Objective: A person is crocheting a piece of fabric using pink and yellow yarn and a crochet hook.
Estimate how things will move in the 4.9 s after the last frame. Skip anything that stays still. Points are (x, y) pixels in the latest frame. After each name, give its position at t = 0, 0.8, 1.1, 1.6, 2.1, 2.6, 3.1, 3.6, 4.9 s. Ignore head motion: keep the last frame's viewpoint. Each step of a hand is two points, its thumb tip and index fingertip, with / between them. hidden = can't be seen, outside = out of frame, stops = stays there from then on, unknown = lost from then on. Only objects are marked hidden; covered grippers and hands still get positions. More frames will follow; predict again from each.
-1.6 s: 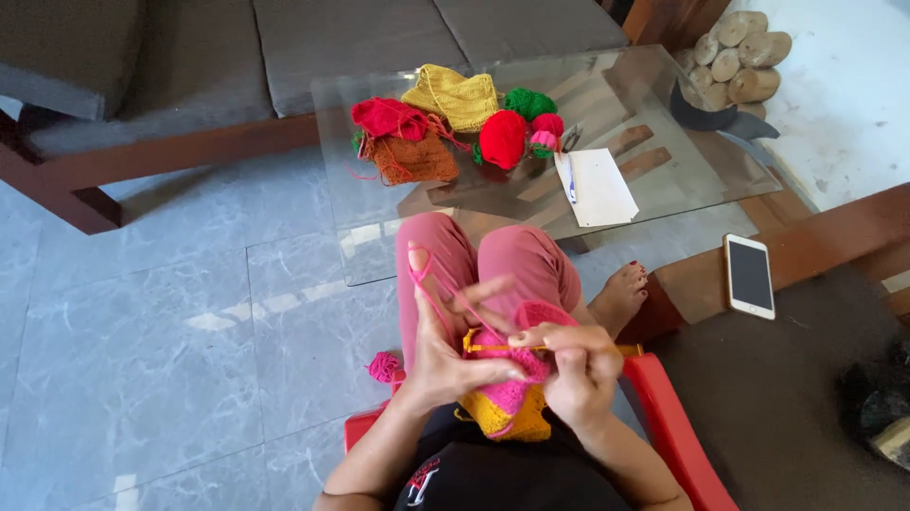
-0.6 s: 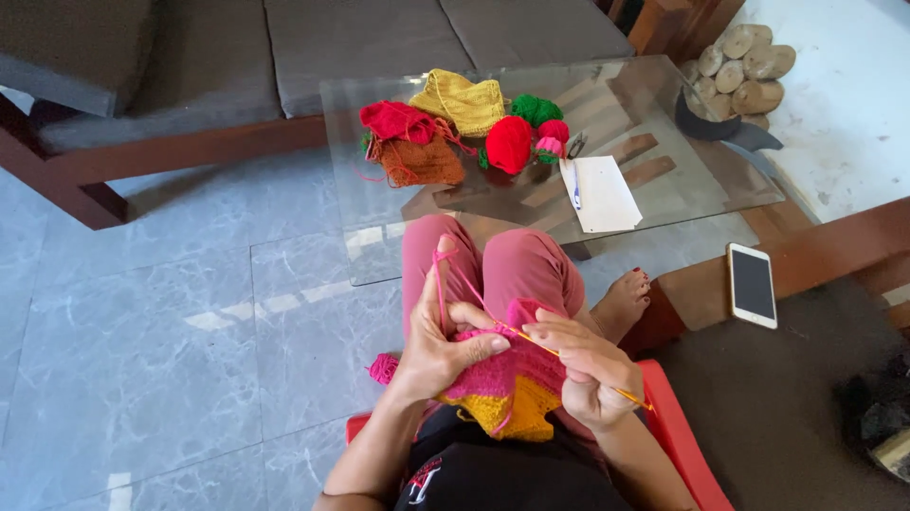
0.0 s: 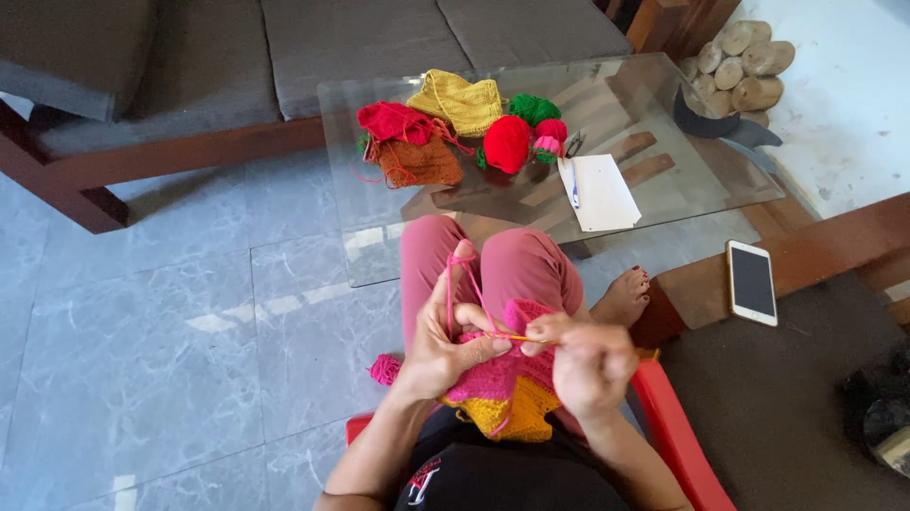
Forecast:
orange crochet hook: (569, 345) (518, 334) (547, 364) (556, 385) (569, 377) (579, 362) (572, 376) (601, 347) (567, 352)
left hand: (509, 343)/(463, 245) (505, 330)/(438, 247) (505, 338)/(468, 247) (490, 328)/(475, 252) (481, 341)/(501, 281) (485, 337)/(499, 275) (488, 349)/(499, 273) (499, 337)/(491, 276) (501, 331)/(499, 299)
right hand: (577, 344)/(565, 341) (522, 357)/(509, 345) (549, 381)/(544, 360) (551, 384)/(549, 373) (568, 376)/(559, 372) (584, 367)/(567, 359) (571, 372)/(554, 373) (603, 339)/(587, 331) (559, 350)/(555, 344)

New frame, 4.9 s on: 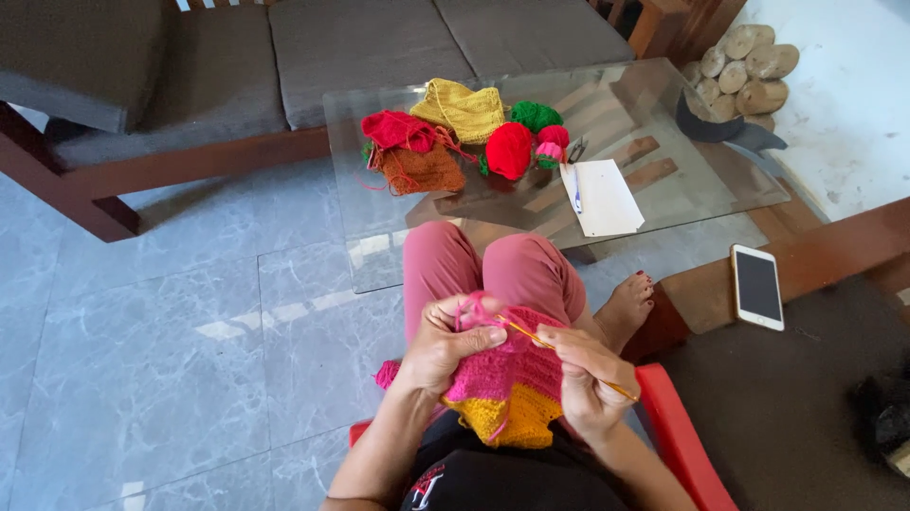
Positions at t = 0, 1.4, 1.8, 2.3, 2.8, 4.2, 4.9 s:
orange crochet hook: (566, 358) (583, 333) (571, 329) (583, 336) (583, 342) stops
left hand: (501, 337)/(498, 305) (510, 340)/(503, 327) (501, 337)/(500, 312) stops
right hand: (558, 356)/(554, 349) (593, 327)/(573, 324) (591, 325)/(574, 323) (598, 330)/(580, 330) (591, 337)/(573, 333) (590, 343)/(577, 334) (586, 348)/(574, 336)

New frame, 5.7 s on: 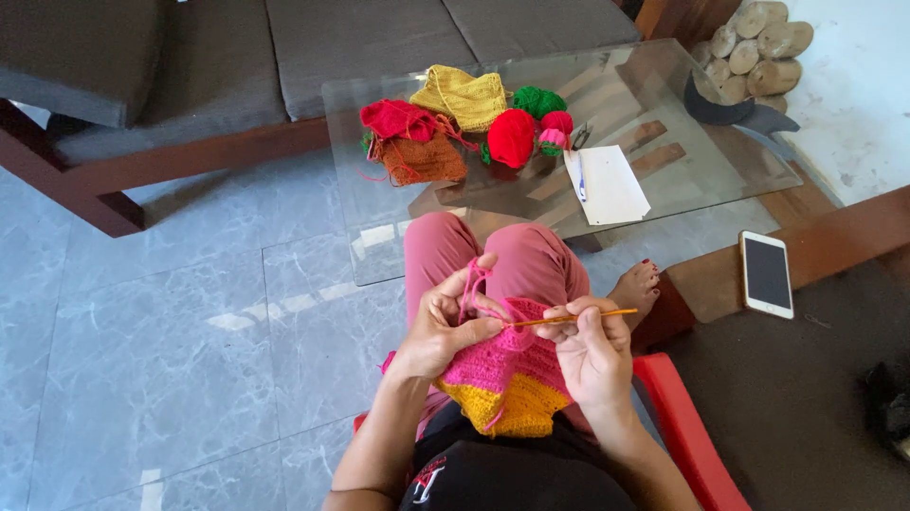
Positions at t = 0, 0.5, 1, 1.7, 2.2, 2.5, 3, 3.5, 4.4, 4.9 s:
orange crochet hook: (570, 318) (574, 310) (573, 306) (583, 304) (571, 296) (584, 302) (569, 305) (548, 321) (564, 291) (560, 326)
left hand: (507, 327)/(496, 255) (504, 325)/(501, 270) (503, 324)/(503, 282) (514, 361)/(519, 292) (510, 330)/(487, 253) (514, 321)/(495, 248) (500, 327)/(493, 274) (519, 322)/(462, 236) (422, 290)/(451, 289) (517, 317)/(453, 247)
right hand: (590, 312)/(572, 310) (590, 302)/(575, 293) (585, 300)/(573, 287) (584, 294)/(574, 286) (593, 284)/(582, 276) (603, 294)/(592, 285) (592, 298)/(581, 289) (541, 328)/(535, 318) (589, 276)/(569, 276) (562, 316)/(541, 312)

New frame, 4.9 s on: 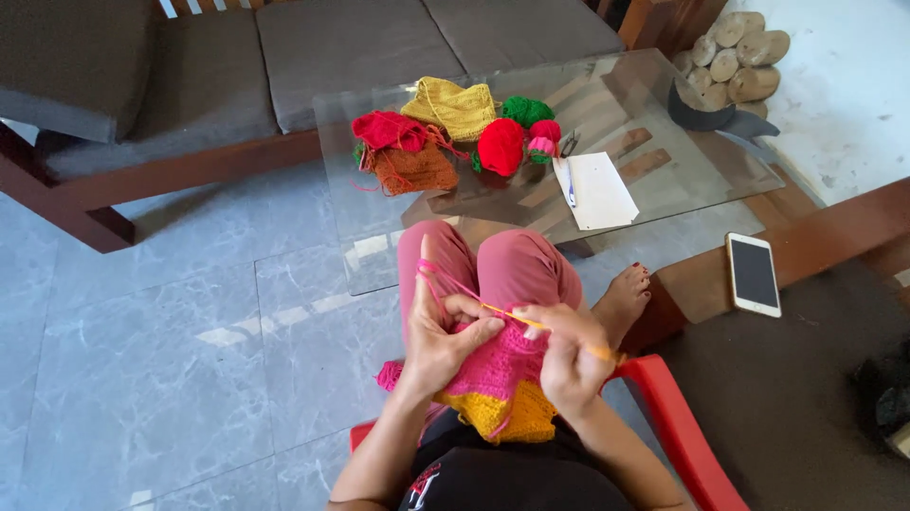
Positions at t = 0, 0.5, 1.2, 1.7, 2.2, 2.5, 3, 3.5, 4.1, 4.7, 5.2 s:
orange crochet hook: (550, 331) (545, 334) (569, 317) (559, 352) (539, 370) (565, 370) (559, 321) (526, 344) (566, 348) (575, 322) (560, 355)
left hand: (508, 324)/(443, 256) (522, 344)/(476, 258) (509, 352)/(481, 260) (493, 341)/(475, 268) (502, 358)/(490, 280) (485, 332)/(482, 301) (477, 327)/(480, 273) (509, 335)/(461, 263) (490, 330)/(477, 271) (483, 329)/(475, 331) (489, 389)/(415, 245)
right hand: (552, 321)/(532, 318) (531, 334)/(526, 325) (578, 310)/(558, 318) (539, 341)/(531, 335) (519, 374)/(518, 356) (556, 373)/(549, 352) (552, 312)/(534, 313) (500, 334)/(498, 328) (553, 342)/(547, 330) (571, 318)/(556, 324) (553, 353)/(541, 349)

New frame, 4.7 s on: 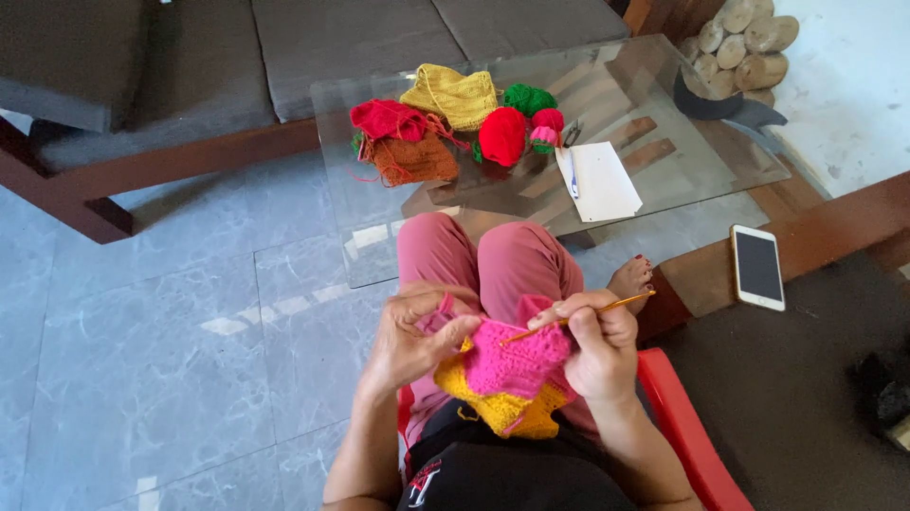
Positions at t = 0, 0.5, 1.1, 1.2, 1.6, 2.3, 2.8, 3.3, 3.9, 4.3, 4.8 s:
orange crochet hook: (577, 317) (562, 350) (594, 363) (582, 361) (550, 385) (578, 356) (580, 368) (571, 362) (539, 350) (567, 323) (575, 332)
left hand: (484, 323)/(475, 325) (489, 385)/(414, 238) (443, 311)/(458, 328) (417, 348)/(425, 288) (512, 348)/(421, 251) (503, 348)/(451, 245) (485, 344)/(473, 251) (481, 358)/(494, 268) (505, 340)/(470, 249) (505, 349)/(485, 263) (502, 341)/(487, 268)
right hand: (573, 313)/(558, 318) (554, 348)/(542, 344) (592, 364)/(574, 359) (578, 363)/(561, 354) (524, 365)/(524, 361) (566, 355)/(549, 348) (567, 375)/(554, 365) (565, 360)/(557, 363) (528, 339)/(522, 320) (588, 318)/(557, 317) (572, 324)/(553, 327)

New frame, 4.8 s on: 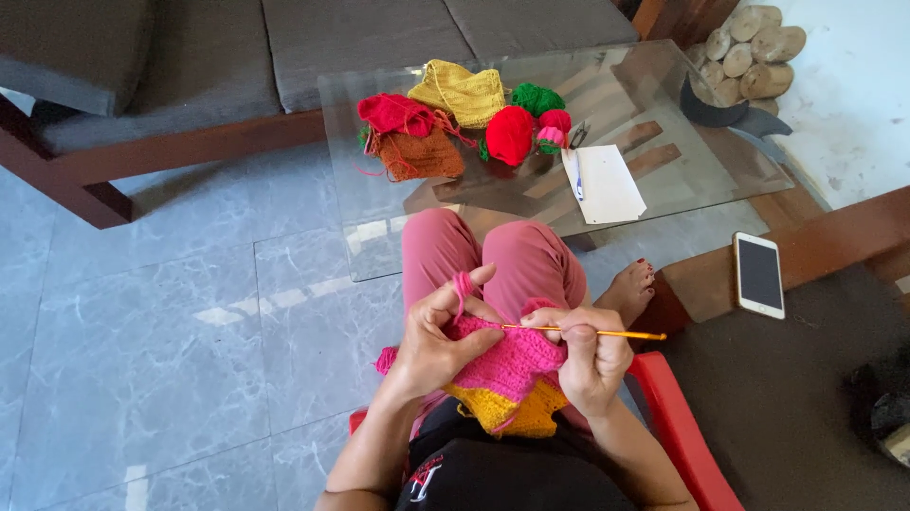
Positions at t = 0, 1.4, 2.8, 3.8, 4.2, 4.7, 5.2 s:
orange crochet hook: (583, 331) (577, 321) (566, 340) (556, 349) (586, 358) (586, 358) (560, 319)
left hand: (507, 338)/(495, 265) (490, 330)/(479, 336) (507, 341)/(469, 245) (505, 324)/(482, 258) (492, 320)/(488, 280) (488, 345)/(505, 284) (520, 342)/(505, 274)
right hand: (581, 323)/(560, 326) (573, 314)/(555, 324) (552, 332)/(546, 330) (543, 351)/(535, 335) (580, 351)/(577, 345) (579, 360)/(555, 351) (557, 309)/(541, 313)

